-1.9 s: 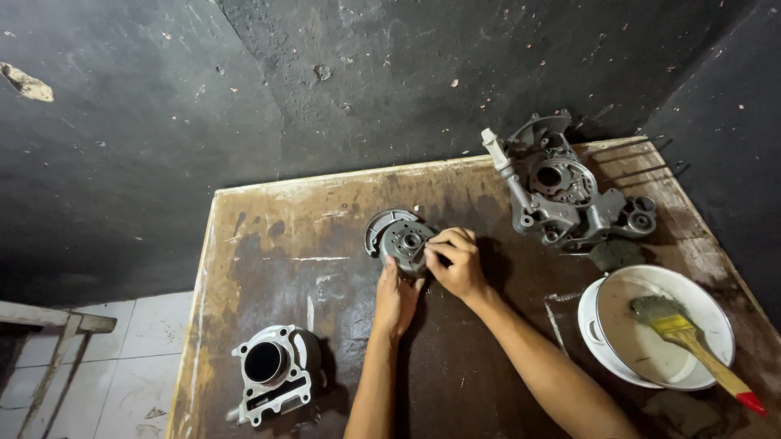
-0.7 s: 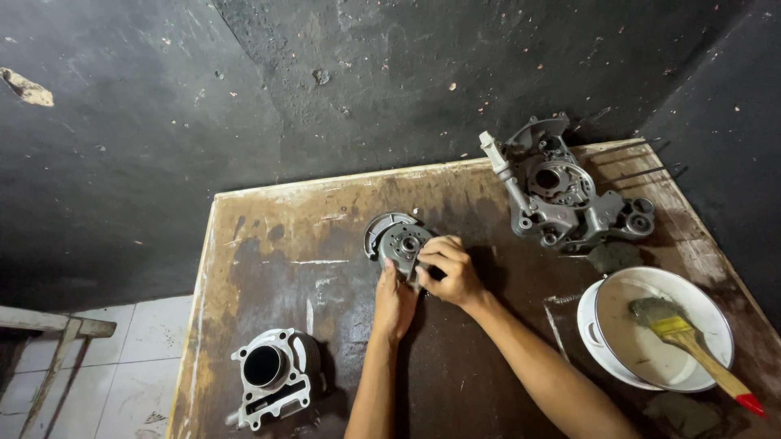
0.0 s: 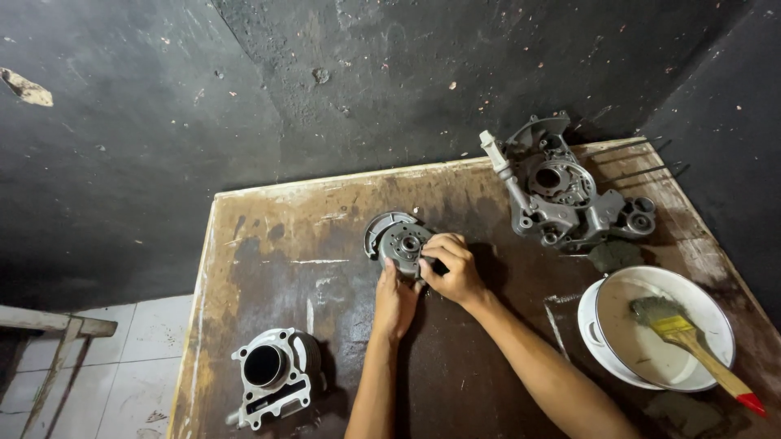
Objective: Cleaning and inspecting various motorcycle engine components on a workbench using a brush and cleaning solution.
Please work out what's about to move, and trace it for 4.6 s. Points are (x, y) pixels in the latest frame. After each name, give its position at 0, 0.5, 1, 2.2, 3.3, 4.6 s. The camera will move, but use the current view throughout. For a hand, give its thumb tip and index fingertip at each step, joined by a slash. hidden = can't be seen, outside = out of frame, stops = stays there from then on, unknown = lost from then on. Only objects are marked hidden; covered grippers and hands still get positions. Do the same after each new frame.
small dark piece of sandpaper: (434, 265) (437, 258) (431, 271) (421, 255) (426, 261) (423, 268)
left hand: (384, 259)/(406, 250) (386, 259)/(407, 250) (384, 259)/(407, 252) (401, 266)/(416, 261) (395, 270)/(415, 284) (396, 269)/(415, 283)
right hand: (420, 260)/(424, 253) (425, 254)/(428, 246) (416, 270)/(419, 260) (411, 274)/(418, 234) (408, 279)/(420, 243) (410, 280)/(414, 257)

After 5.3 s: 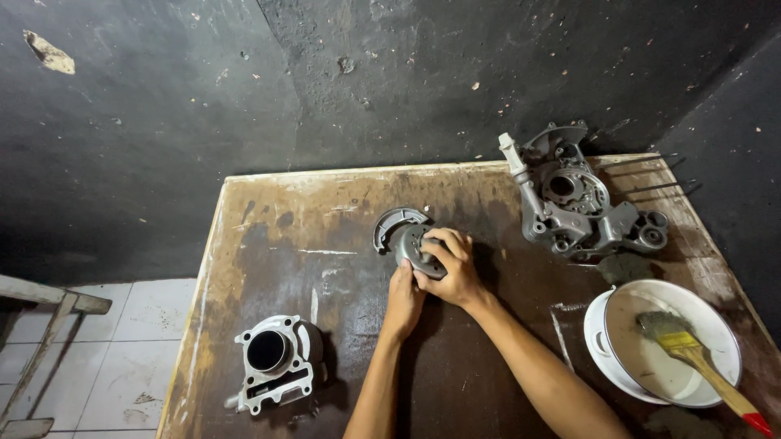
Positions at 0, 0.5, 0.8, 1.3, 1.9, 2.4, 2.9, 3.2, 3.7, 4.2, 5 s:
small dark piece of sandpaper: (432, 261) (434, 261) (432, 264) (437, 259) (435, 256) (430, 265) (435, 255) (435, 261) (437, 250) (473, 277) (609, 343)
left hand: (403, 260)/(427, 261) (405, 261)/(423, 278) (403, 259)/(427, 264) (408, 261)/(425, 277) (405, 258)/(430, 263) (405, 261)/(429, 266) (407, 260)/(428, 273) (408, 262)/(433, 271) (406, 258)/(428, 266) (400, 254)/(421, 248) (396, 262)/(416, 253)
right hand: (417, 270)/(423, 248) (417, 271)/(425, 247) (417, 273)/(424, 252) (420, 274)/(429, 245) (420, 275)/(429, 238) (420, 276)/(424, 252) (418, 276)/(430, 238) (419, 279)/(429, 247) (420, 275)/(432, 236) (480, 286)/(475, 274) (630, 356)/(619, 346)

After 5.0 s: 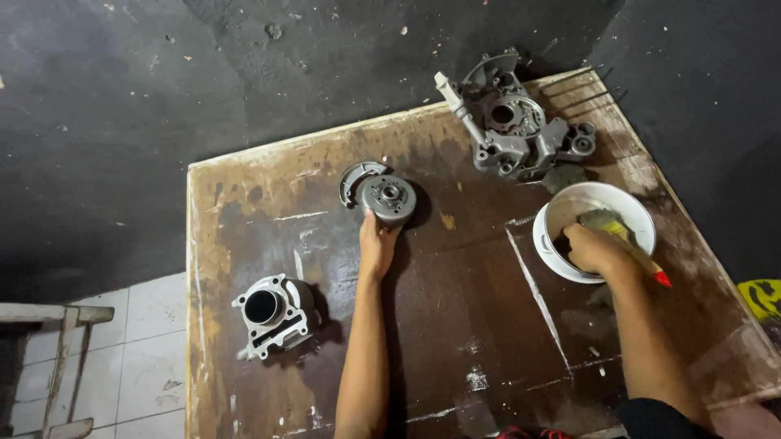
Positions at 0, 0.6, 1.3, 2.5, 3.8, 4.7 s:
small dark piece of sandpaper: (563, 245) (579, 223) (578, 219) (383, 198) stops
right hand: (580, 251)/(571, 246) (574, 239)/(573, 232) (574, 233)/(577, 207) (374, 206)/(376, 184) stops

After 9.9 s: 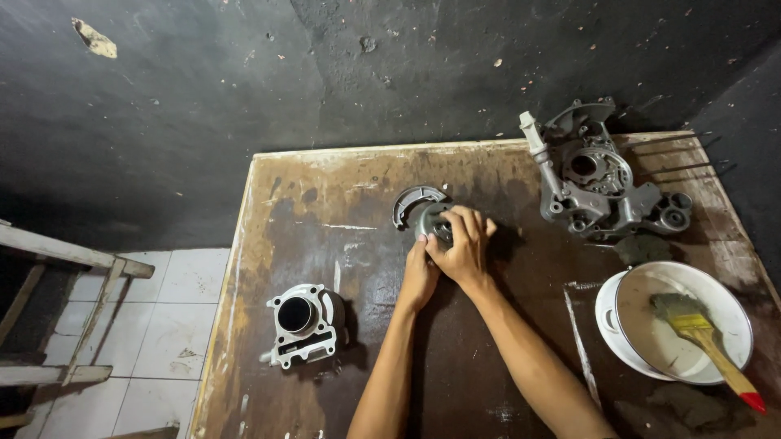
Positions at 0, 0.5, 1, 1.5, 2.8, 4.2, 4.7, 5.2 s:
left hand: (421, 235)/(442, 234) (419, 236)/(438, 236) (420, 238)/(438, 240) (423, 238)/(441, 240) (422, 240)/(433, 247) (417, 243)/(436, 238) (416, 243)/(437, 234) (415, 242)/(434, 232)

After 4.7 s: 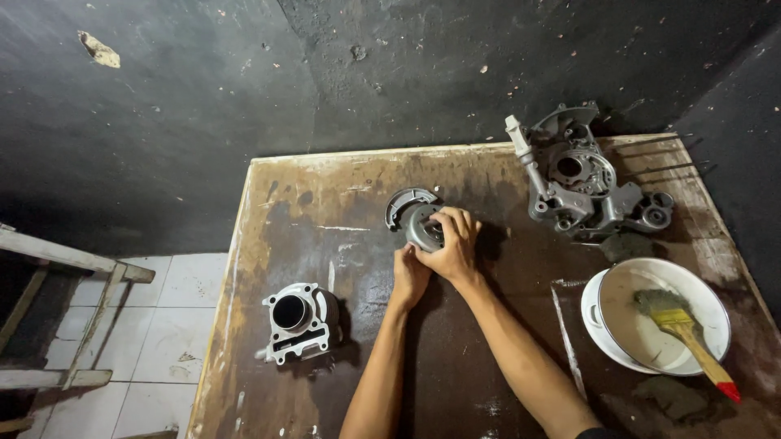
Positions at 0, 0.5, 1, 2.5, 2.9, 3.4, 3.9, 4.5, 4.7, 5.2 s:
left hand: (407, 244)/(428, 235) (406, 243)/(425, 233) (404, 240)/(424, 232) (433, 248)/(430, 252) (431, 248)/(431, 248) (433, 246)/(432, 245) (436, 248)/(436, 247) (440, 246)/(436, 252) (437, 245)/(433, 252) (438, 247)/(439, 242)

